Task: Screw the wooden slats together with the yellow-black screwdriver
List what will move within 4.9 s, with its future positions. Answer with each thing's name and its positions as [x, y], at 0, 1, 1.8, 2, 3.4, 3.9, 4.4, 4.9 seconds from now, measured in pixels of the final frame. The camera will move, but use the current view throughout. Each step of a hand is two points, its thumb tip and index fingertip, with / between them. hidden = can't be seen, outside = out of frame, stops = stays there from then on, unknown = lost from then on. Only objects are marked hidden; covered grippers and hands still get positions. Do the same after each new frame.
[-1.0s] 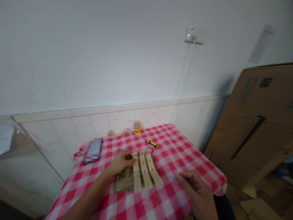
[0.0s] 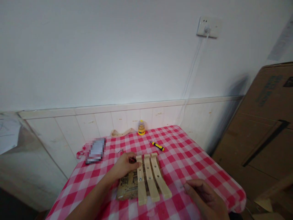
small metal screw: [182, 186] [163, 162] [170, 163] [172, 164] [185, 197] [143, 165] [140, 167] [139, 168]
right hand: [184, 182]/[185, 185] [167, 160]/[169, 162] unknown

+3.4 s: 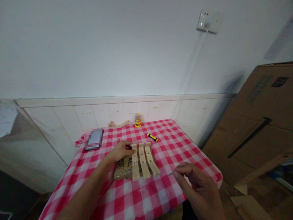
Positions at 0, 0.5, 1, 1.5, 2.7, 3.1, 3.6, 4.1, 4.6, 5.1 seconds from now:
small metal screw: [171, 174] [139, 152] [136, 154] stops
right hand: [176, 172]/[176, 177] [143, 150]/[139, 152] [139, 154]/[137, 157] [139, 153]/[136, 158] [139, 155]/[137, 159] [138, 155]/[137, 159] [138, 155]/[136, 159] [137, 155]/[136, 159] [137, 155]/[136, 159] [136, 154]/[133, 156]

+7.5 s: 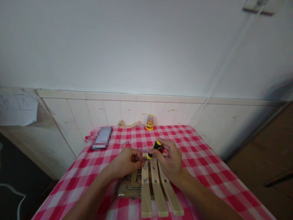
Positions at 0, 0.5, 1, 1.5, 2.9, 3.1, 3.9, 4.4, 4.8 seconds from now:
yellow-black screwdriver: [154, 150] [153, 151] [150, 152] [150, 151] stops
left hand: [145, 164]/[143, 165] [146, 171]/[149, 170] [147, 169]/[149, 171] [146, 169]/[147, 172] [145, 169]/[148, 171] [145, 169]/[148, 172] [146, 169]/[146, 171] stops
right hand: [151, 149]/[157, 139] [150, 148]/[155, 139] [147, 150]/[150, 141] [147, 149]/[149, 140] [146, 152]/[144, 140] [151, 153]/[145, 140] [145, 152]/[143, 141] [150, 152]/[147, 140] [148, 152]/[147, 141]

